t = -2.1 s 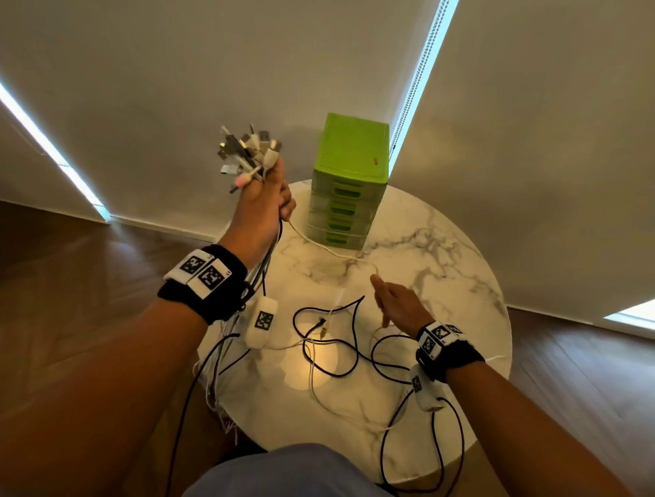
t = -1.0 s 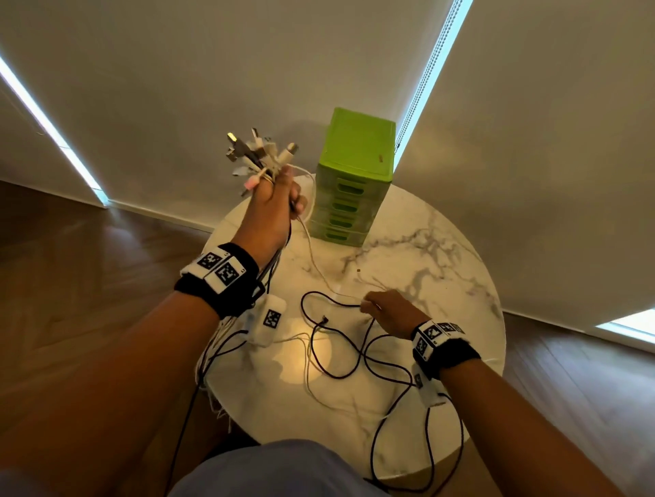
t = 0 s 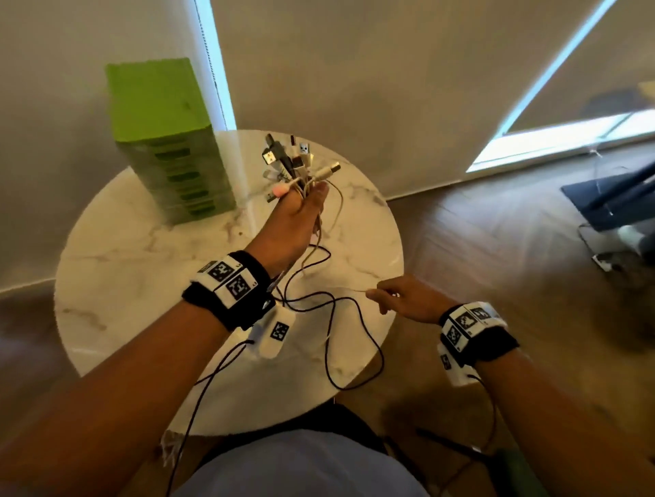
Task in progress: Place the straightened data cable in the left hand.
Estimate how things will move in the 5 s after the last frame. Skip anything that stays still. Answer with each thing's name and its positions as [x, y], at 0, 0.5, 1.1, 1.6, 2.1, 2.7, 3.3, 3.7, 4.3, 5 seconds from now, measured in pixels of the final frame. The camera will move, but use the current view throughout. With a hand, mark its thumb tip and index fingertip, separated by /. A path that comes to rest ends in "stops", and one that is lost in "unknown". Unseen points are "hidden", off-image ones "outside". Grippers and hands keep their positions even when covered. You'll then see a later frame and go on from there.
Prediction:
bundle of data cables: [301, 190] [405, 255] [377, 226] [368, 221] [348, 216] [311, 227] [130, 262] [21, 300] outside outside
thin white data cable: [353, 291] [416, 322] [429, 308] [379, 272] [399, 327] [343, 342] hidden hidden hidden hidden
left hand: [321, 181]/[323, 198] [429, 268]/[429, 268] [391, 223]/[390, 240] [382, 215]/[379, 237] [362, 205]/[355, 230] [325, 221]/[331, 245] [151, 225]/[166, 255] [66, 271]/[66, 279] [131, 384]/[140, 383] [90, 403]/[75, 393]
right hand: [368, 292]/[381, 311] [412, 332]/[422, 301] [430, 346]/[438, 333] [379, 275]/[375, 268] [406, 335]/[405, 346] [288, 294]/[294, 265] [130, 289]/[124, 278] [33, 332]/[33, 347] outside outside

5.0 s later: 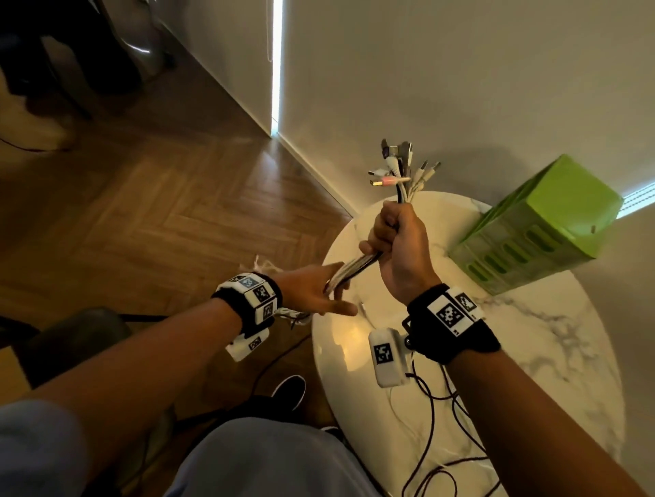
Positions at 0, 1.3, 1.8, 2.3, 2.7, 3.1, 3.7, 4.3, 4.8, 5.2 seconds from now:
bundle of data cables: [400, 205] [464, 254] [454, 261] [431, 272] [467, 281] [459, 271] [462, 283] [476, 282] [453, 226] [468, 222]
thin white data cable: [399, 418] [399, 418] [403, 412] [470, 368] [471, 397] [485, 341] [482, 323] [470, 364] [450, 333] [485, 336]
left hand: [354, 305]/[349, 288] [488, 273]/[465, 272] [477, 277]/[461, 275] [457, 273]/[441, 293] [495, 307]/[482, 304] [495, 281]/[474, 297] [483, 317]/[477, 317] [521, 291]/[496, 309] [478, 218]/[473, 245] [495, 215]/[480, 243]
right hand: [385, 211]/[396, 225] [423, 324]/[430, 314] [414, 357]/[417, 373] [483, 322]/[483, 320] [459, 348]/[460, 341] [482, 334]/[487, 326] [495, 299]/[478, 303] [502, 298]/[484, 305] [444, 335]/[427, 354] [479, 335]/[465, 359]

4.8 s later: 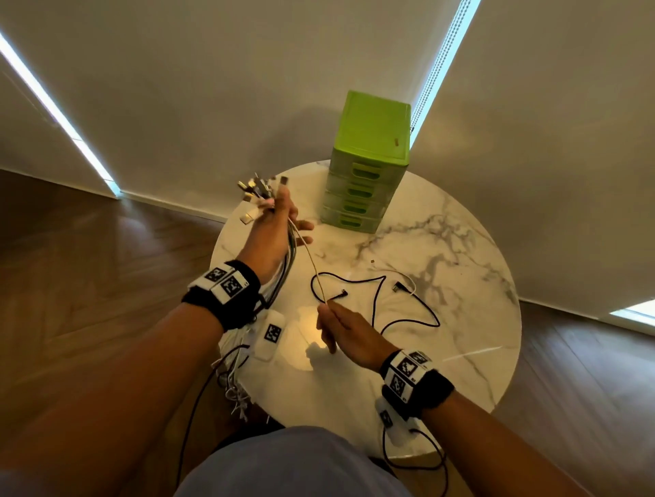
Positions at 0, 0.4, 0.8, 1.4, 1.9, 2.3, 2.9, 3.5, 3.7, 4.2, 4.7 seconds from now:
bundle of data cables: [268, 208] [270, 199] [305, 222] [267, 187] [319, 218] [283, 198] [318, 209] [247, 182] [168, 200] [86, 292] [66, 297]
thin white data cable: [323, 299] [351, 283] [325, 245] [344, 280] [336, 238] [337, 254] [396, 214] [318, 251] [248, 262] [167, 332] [135, 301]
left hand: [283, 189]/[296, 214] [290, 180]/[290, 212] [326, 208]/[338, 239] [285, 170]/[292, 190] [341, 206]/[338, 234] [304, 181]/[318, 196] [344, 195]/[354, 214] [282, 168]/[294, 173] [201, 178]/[217, 180] [121, 262]/[138, 270] [99, 273]/[115, 285]
right hand: [320, 304]/[321, 328] [356, 281]/[358, 308] [321, 251]/[314, 264] [359, 296]/[367, 319] [341, 230]/[325, 239] [349, 269]/[346, 286] [390, 236]/[386, 242] [335, 261]/[324, 265] [272, 268]/[261, 273] [200, 345]/[202, 340] [150, 300]/[151, 306]

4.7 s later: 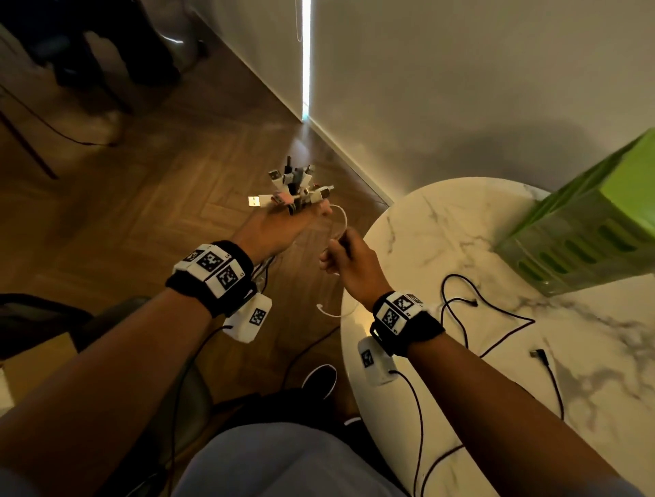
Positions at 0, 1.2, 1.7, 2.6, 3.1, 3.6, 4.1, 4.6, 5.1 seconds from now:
bundle of data cables: [293, 205] [266, 177] [307, 204] [401, 194] [475, 181] [478, 260] [538, 328] [563, 300] [563, 321]
thin white data cable: [341, 241] [326, 273] hidden hidden hidden hidden hidden hidden hidden
black data cable: [481, 354] [481, 354] [481, 354] [481, 354] [481, 354] [481, 354] [481, 354] [481, 354] [474, 412]
left hand: [325, 200]/[326, 215] [293, 151]/[292, 186] [335, 199]/[339, 216] [365, 311]/[370, 303] [371, 257]/[361, 259] [477, 264]/[490, 263] [595, 344]/[574, 365] [599, 299]/[582, 328] [579, 331]/[562, 335]
right hand: [333, 240]/[329, 244] [335, 272]/[325, 275] [299, 221]/[294, 201] [382, 207]/[401, 222] [459, 172]/[459, 195] [455, 292]/[465, 283] [454, 318]/[448, 315] [552, 359]/[558, 362] [564, 388]/[562, 387]

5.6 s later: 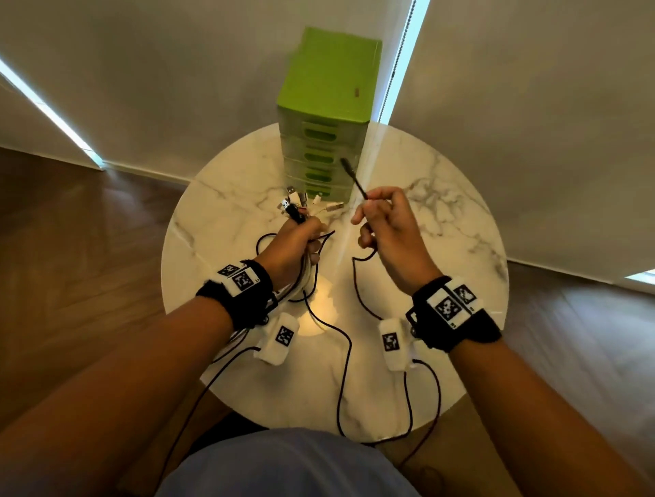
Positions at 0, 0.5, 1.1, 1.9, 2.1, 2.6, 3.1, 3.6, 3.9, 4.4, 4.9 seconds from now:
bundle of data cables: [305, 221] [295, 224] [207, 168] [219, 175] [172, 140] [250, 192] [227, 166] [200, 145] [244, 185] [233, 182] [155, 136]
black data cable: [353, 328] [335, 343] [301, 317] [277, 296] [271, 306] [281, 279] [269, 264] [286, 266] [275, 259] [258, 233] [272, 265]
left hand: [321, 226]/[311, 225] [316, 214]/[323, 234] [218, 146]/[220, 180] [228, 156]/[247, 181] [179, 113]/[197, 140] [268, 179]/[265, 205] [242, 161]/[249, 179] [224, 144]/[216, 160] [260, 183]/[257, 202] [250, 178]/[254, 200] [180, 129]/[178, 141]
right hand: [371, 202]/[370, 199] [309, 244]/[311, 245] [302, 305]/[315, 337] [256, 257]/[264, 285] [272, 312]/[285, 338] [301, 208]/[300, 234] [267, 239]/[270, 276] [300, 256]/[316, 287] [282, 198]/[276, 231] [240, 210]/[242, 226] [285, 276]/[306, 313]

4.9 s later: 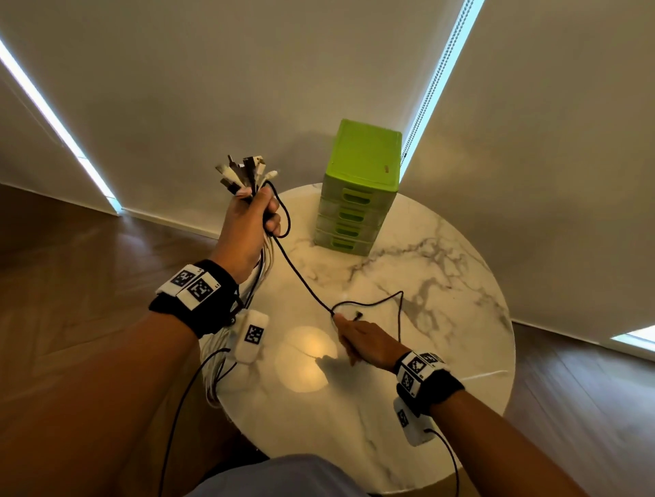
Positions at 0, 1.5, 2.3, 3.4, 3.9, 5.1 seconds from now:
bundle of data cables: [251, 195] [285, 230] [307, 249] [264, 216] [249, 204] [347, 232]
black data cable: [322, 303] [309, 261] [329, 255] [303, 281] [288, 261] [371, 267]
left hand: [268, 191]/[268, 200] [302, 223]/[312, 239] [327, 238]/[324, 268] [279, 217]/[289, 222] [269, 200]/[267, 206] [367, 235]/[363, 235]
right hand: [333, 314]/[348, 350] [314, 261]/[324, 264] [348, 236]/[342, 260] [312, 290]/[314, 320] [294, 307]/[292, 312] [388, 289]/[389, 311]

